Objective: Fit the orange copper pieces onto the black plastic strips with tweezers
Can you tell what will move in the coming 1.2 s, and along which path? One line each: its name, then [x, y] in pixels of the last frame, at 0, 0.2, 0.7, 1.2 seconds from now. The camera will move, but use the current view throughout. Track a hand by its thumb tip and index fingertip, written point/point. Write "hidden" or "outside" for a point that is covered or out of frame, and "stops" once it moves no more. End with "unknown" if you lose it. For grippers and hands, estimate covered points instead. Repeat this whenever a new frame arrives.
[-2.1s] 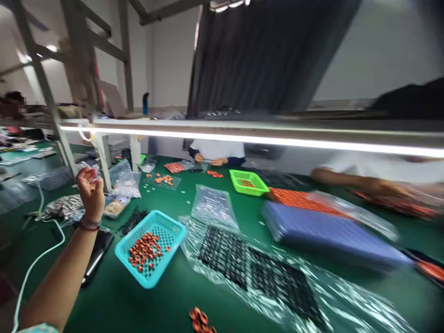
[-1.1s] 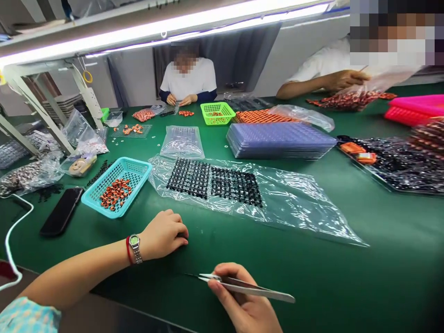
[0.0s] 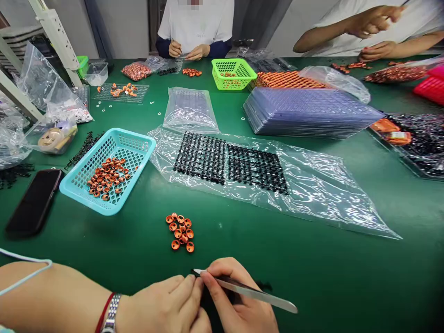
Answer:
metal tweezers: [246, 290] [243, 287] [282, 305] outside
left hand: [204, 312]/[197, 307] [203, 314]/[198, 309] [198, 320]/outside [214, 316]/[225, 309]
right hand: [205, 271]/[205, 282] [204, 267]/[204, 280] [247, 287]/[240, 296] [253, 325]/outside

